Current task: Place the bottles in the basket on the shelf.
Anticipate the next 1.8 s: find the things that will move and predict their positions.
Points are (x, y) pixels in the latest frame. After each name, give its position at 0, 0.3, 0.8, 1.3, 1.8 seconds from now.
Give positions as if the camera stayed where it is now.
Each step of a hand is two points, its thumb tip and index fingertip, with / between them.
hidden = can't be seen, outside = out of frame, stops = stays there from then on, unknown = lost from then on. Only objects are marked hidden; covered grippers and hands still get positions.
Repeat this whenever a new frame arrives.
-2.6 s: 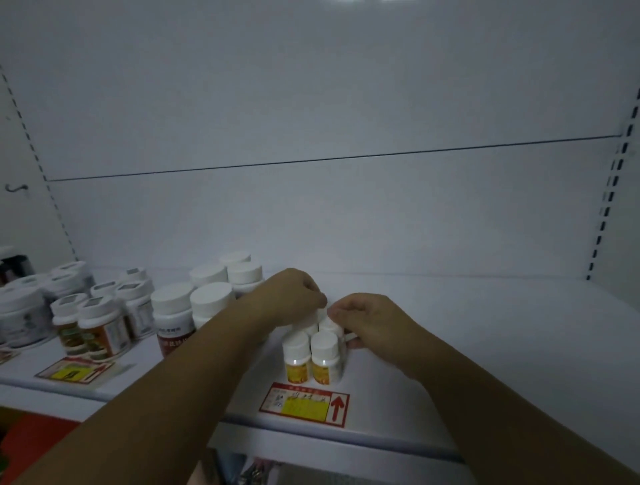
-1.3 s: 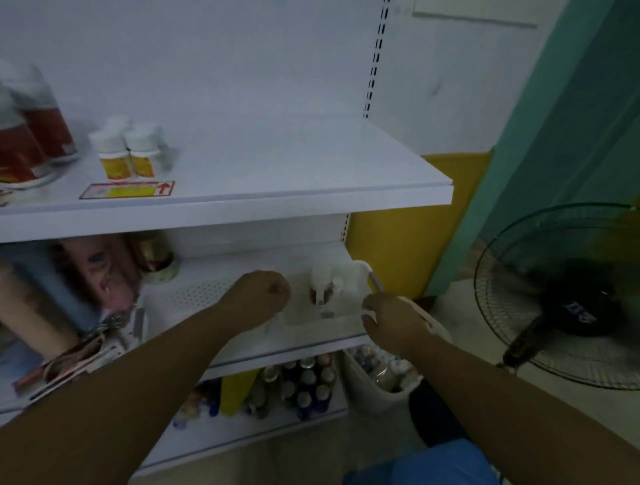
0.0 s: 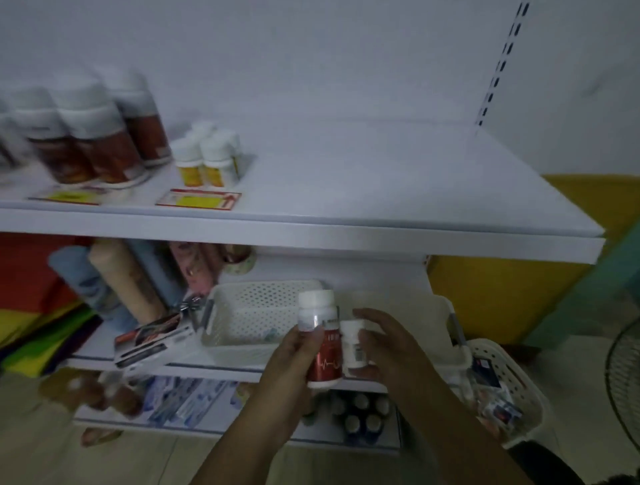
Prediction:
large white bottle with red label: (319, 338) (137, 413) outside (34, 134) (79, 81)
small white bottle with yellow label: (353, 345) (221, 396) (83, 371) (228, 94) hidden
left hand: (326, 332)/(333, 323) (143, 414)/(189, 368) outside/(43, 323) (28, 130)/(78, 113) (69, 71)/(113, 64)
right hand: (357, 330)/(350, 317) (220, 390)/(223, 348) (78, 353)/(116, 292) (234, 82)/(233, 70) (245, 133)/(241, 131)

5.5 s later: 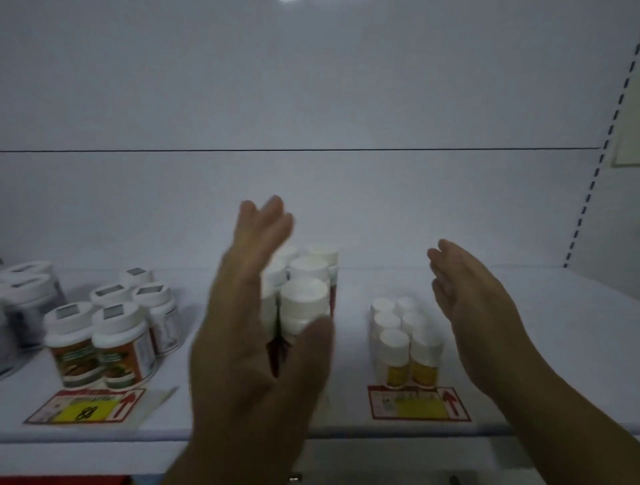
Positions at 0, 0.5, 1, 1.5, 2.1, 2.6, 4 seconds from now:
large white bottle with red label: (324, 268) (324, 268) (324, 268) (312, 254) (319, 255) stops
left hand: (223, 228)/(213, 113) (276, 368)/(254, 270) (263, 298)/(249, 262) (269, 263)/(295, 260) (239, 219)/(243, 206) (64, 260)/(72, 236) (89, 313)/(122, 273)
right hand: (447, 246)/(438, 229) (276, 327)/(296, 275) (337, 215)/(353, 215) (297, 251)/(305, 251) (299, 210)/(314, 205) outside/(73, 196) (115, 268)/(134, 272)

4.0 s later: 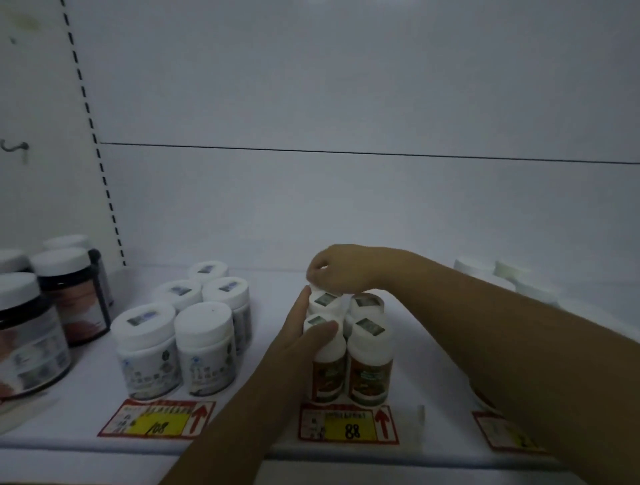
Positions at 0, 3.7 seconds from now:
left hand: (341, 326)/(336, 282) outside
right hand: (306, 274)/(306, 277) outside/(2, 185)

